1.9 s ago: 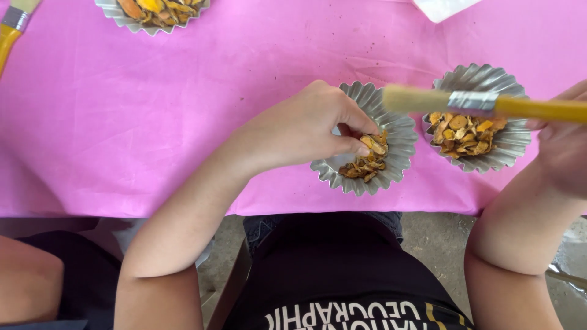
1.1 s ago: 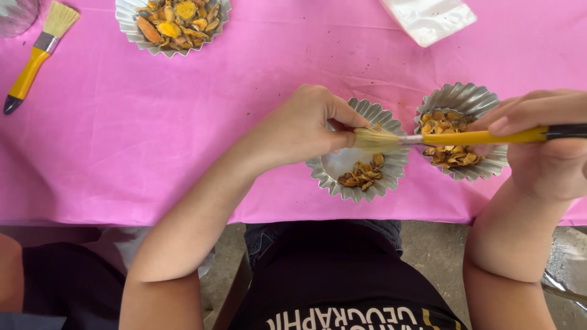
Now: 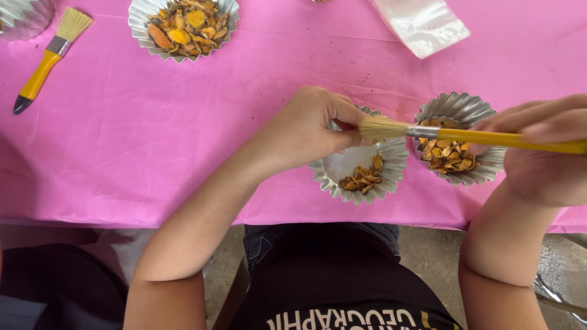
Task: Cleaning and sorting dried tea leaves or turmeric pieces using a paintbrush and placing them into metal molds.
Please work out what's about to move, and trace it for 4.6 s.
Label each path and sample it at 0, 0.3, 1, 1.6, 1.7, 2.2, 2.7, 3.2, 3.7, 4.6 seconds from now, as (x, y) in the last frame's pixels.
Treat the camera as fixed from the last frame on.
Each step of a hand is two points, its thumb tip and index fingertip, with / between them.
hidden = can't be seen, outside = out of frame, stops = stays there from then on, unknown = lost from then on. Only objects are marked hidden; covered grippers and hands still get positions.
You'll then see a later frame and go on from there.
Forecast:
yellow-handled paintbrush: (477, 137) (466, 140) (455, 146) (480, 127) (487, 111) (527, 111) (502, 120) (520, 114) (485, 147) (507, 131)
bunch of dried turmeric slices: (369, 134) (375, 107) (375, 111) (379, 111) (377, 110) (388, 110) (386, 110) (385, 98) (372, 69) (376, 69)
left hand: (358, 141)/(372, 140) (368, 118)/(379, 107) (370, 117)/(381, 108) (367, 119)/(378, 104) (374, 118)/(383, 103) (377, 115)/(392, 101) (377, 114)/(392, 101) (379, 113)/(389, 95) (362, 87)/(381, 74) (369, 92)/(384, 74)
right hand: (577, 139)/(527, 129) (586, 199)/(510, 151) (532, 188)/(483, 150) outside/(538, 130) outside/(544, 101) outside outside/(549, 108) outside outside/(560, 152) outside/(586, 145)

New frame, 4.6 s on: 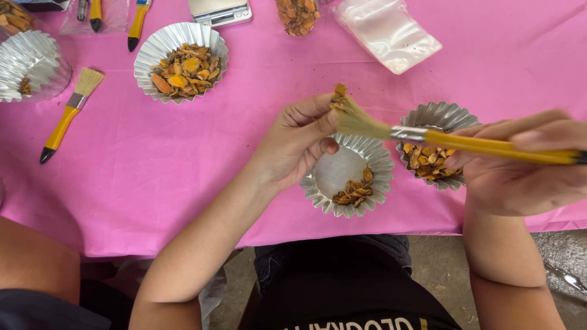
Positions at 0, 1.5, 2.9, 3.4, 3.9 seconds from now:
yellow-handled paintbrush: (459, 143) (463, 145) (488, 141) (463, 123) (453, 139)
bunch of dried turmeric slices: (339, 99) (348, 108) (359, 122) (336, 97) (332, 93)
left hand: (336, 119)/(347, 102) (339, 117)/(348, 104) (355, 133)/(362, 113) (332, 114)/(342, 93) (328, 113)/(340, 98)
right hand: (578, 186)/(528, 151) (539, 210)/(506, 159) outside/(550, 139) (582, 168)/(546, 152) (577, 175)/(530, 149)

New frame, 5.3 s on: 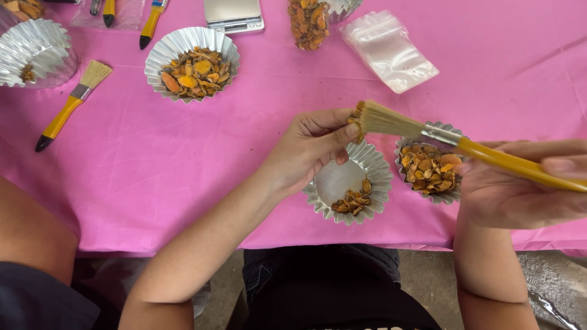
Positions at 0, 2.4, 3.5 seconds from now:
yellow-handled paintbrush: (482, 153) (458, 157) (423, 183)
left hand: (352, 132)/(365, 114) (357, 141)/(358, 139) (336, 192)/(322, 209)
right hand: (579, 209)/(550, 171) (513, 149)/(475, 152) (465, 159)/(449, 166)

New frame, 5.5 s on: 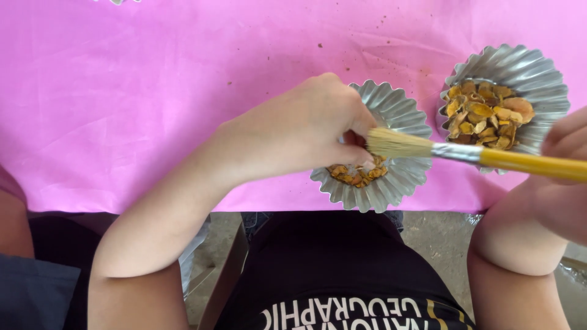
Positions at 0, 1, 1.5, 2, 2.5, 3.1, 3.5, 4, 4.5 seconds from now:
yellow-handled paintbrush: (504, 159) (508, 135) (574, 142) (541, 151) outside (563, 119) (537, 137) (543, 132) outside
bunch of dried turmeric slices: hidden (378, 154) (402, 156) (414, 123) (411, 104) (407, 77) (408, 63) (406, 52) (407, 55)
left hand: (365, 160)/(367, 161) (371, 147)/(389, 164) (397, 168)/(417, 155) (403, 136)/(422, 118) (406, 115)/(425, 93) (399, 95)/(416, 70) (398, 83)/(413, 55) (397, 69)/(412, 36) (402, 76)/(416, 40)
right hand: outside/(557, 175) outside outside outside outside outside outside outside outside

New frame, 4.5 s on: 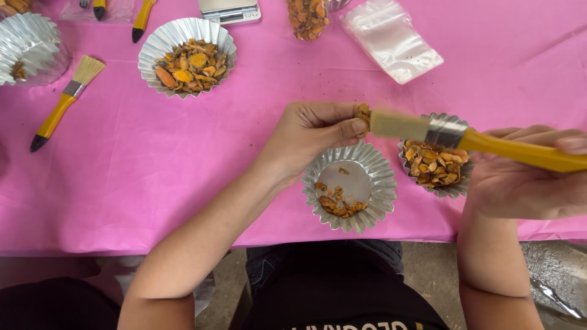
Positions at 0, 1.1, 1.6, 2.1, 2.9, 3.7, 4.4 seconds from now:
yellow-handled paintbrush: (486, 145) (481, 156) (467, 152) (484, 157) (489, 143) (444, 144) (453, 141)
bunch of dried turmeric slices: (362, 117) (367, 127) (360, 129) (369, 131) (359, 105) (337, 81) (335, 84)
left hand: (361, 128)/(367, 110) (365, 132)/(372, 117) (361, 133)/(366, 116) (369, 135)/(372, 120) (355, 112)/(362, 97) (335, 94)/(343, 81) (332, 93)/(343, 82)
right hand: outside/(562, 147) (586, 205)/(542, 160) (549, 200)/(523, 158) outside/(548, 166) outside/(571, 166) (535, 189)/(523, 158) (549, 195)/(530, 167)

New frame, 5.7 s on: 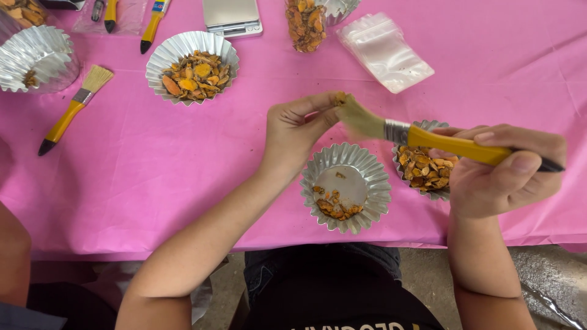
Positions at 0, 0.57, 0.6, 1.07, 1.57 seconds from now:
yellow-handled paintbrush: (442, 142) (458, 140) (453, 140) (456, 148) (464, 135)
bunch of dried turmeric slices: (341, 100) (348, 107) (346, 107) (352, 111) (340, 100)
left hand: (343, 112)/(343, 95) (349, 120)/(349, 100) (349, 120)/(349, 99) (351, 123)/(351, 105) (336, 108)/(345, 94)
right hand: (531, 161)/(502, 137) (554, 178)/(535, 152) (546, 172)/(528, 150) (563, 167)/(527, 143) (540, 189)/(527, 156)

